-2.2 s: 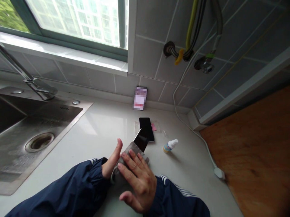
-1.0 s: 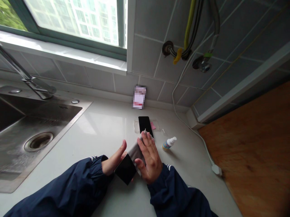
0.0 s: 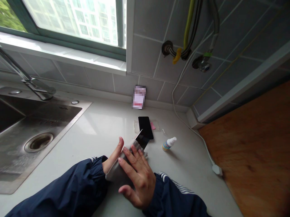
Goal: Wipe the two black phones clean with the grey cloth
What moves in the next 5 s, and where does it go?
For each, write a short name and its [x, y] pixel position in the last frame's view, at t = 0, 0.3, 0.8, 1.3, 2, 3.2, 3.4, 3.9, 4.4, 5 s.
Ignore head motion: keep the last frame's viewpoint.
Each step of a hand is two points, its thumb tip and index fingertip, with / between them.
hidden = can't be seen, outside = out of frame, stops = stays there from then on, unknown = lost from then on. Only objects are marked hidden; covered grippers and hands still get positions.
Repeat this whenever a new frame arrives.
grey cloth: [126, 164] [124, 166] [126, 163] [140, 150] [128, 162] [133, 154] [129, 159] [126, 164] [127, 165] [132, 157]
right hand: [118, 195]/[120, 159] [114, 205]/[115, 166] [121, 191]/[121, 159] [138, 160]/[139, 139] [121, 191]/[123, 156] [130, 172]/[131, 146] [124, 184]/[125, 154] [116, 199]/[116, 164] [117, 194]/[118, 163] [129, 173]/[129, 150]

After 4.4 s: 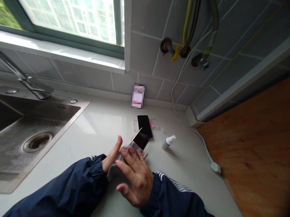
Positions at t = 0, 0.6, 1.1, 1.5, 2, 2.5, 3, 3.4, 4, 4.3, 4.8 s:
black phone: [131, 154] [132, 155] [133, 156] [133, 157] [133, 155] [132, 152] [132, 151] [133, 153] [131, 147] [131, 148] [132, 150]
grey cloth: [126, 163] [131, 155] [140, 148] [142, 149] [135, 152] [129, 160] [132, 156] [142, 144] [131, 156] [132, 154] hidden
right hand: [116, 192]/[117, 162] [128, 171]/[128, 148] [138, 156]/[138, 138] [140, 156]/[142, 135] [130, 172]/[130, 145] [122, 187]/[120, 157] [129, 177]/[126, 152] [141, 156]/[141, 135] [128, 186]/[124, 156] [132, 179]/[127, 152] unknown

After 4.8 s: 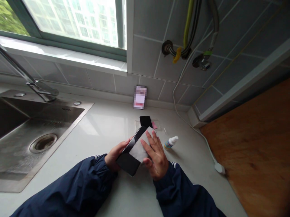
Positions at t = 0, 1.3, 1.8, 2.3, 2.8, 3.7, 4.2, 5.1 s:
grey cloth: hidden [136, 158] [142, 148] [142, 148] [134, 158] [137, 155] [138, 154] [145, 147]

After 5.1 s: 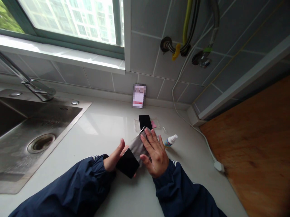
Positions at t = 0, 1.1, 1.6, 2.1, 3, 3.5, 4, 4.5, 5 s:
black phone: [135, 153] [130, 148] [135, 156] [132, 150] [131, 149] [138, 155] [139, 159] [139, 159] [137, 155]
left hand: [124, 139]/[141, 139] [118, 133]/[143, 144] [127, 142]/[143, 143] [121, 135]/[143, 137] [121, 133]/[144, 146] [131, 149]/[146, 156] [136, 155]/[149, 146] [136, 154]/[148, 145] [132, 149]/[145, 143]
right hand: [142, 157]/[142, 136] [147, 152]/[144, 136] [144, 152]/[143, 135] [147, 150]/[144, 137] [143, 155]/[142, 138] [140, 155]/[145, 134] [144, 152]/[150, 132] [144, 152]/[149, 132] [141, 153]/[146, 133]

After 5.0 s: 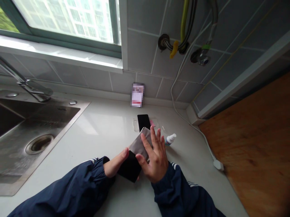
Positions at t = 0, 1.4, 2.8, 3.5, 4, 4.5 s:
black phone: [135, 155] [130, 146] [130, 144] [136, 154] stops
grey cloth: [142, 145] [134, 157] [129, 159] [141, 145] [131, 156] [141, 143]
left hand: [130, 149]/[143, 142] [120, 133]/[139, 136] [118, 134]/[140, 140] [132, 143]/[146, 151] unknown
right hand: [138, 153]/[144, 133] [133, 176]/[124, 160] [112, 205]/[115, 164] [136, 162]/[141, 135] [114, 201]/[117, 161] [134, 164]/[139, 137]

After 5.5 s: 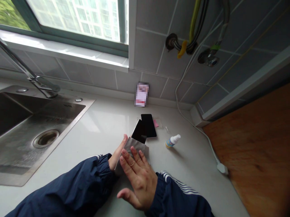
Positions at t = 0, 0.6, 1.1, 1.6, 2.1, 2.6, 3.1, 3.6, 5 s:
black phone: [135, 145] [131, 139] [132, 140] [130, 138] [133, 139] [132, 138] [134, 141] [134, 141] [139, 146]
grey cloth: [132, 157] [130, 155] [129, 154] [133, 151] [136, 147] [138, 148] [135, 150] [135, 149] [141, 146]
left hand: [127, 133]/[139, 140] [121, 132]/[138, 138] [123, 131]/[137, 135] [122, 131]/[136, 133] [126, 132]/[141, 134] [125, 131]/[138, 132] [123, 130]/[140, 131] [124, 131]/[140, 132] [127, 137]/[144, 137]
right hand: [117, 199]/[122, 158] [115, 195]/[121, 157] [117, 191]/[123, 155] [119, 187]/[124, 152] [130, 165]/[132, 144] [136, 161]/[137, 141] [124, 181]/[125, 153] [123, 178]/[126, 150] [126, 172]/[137, 141]

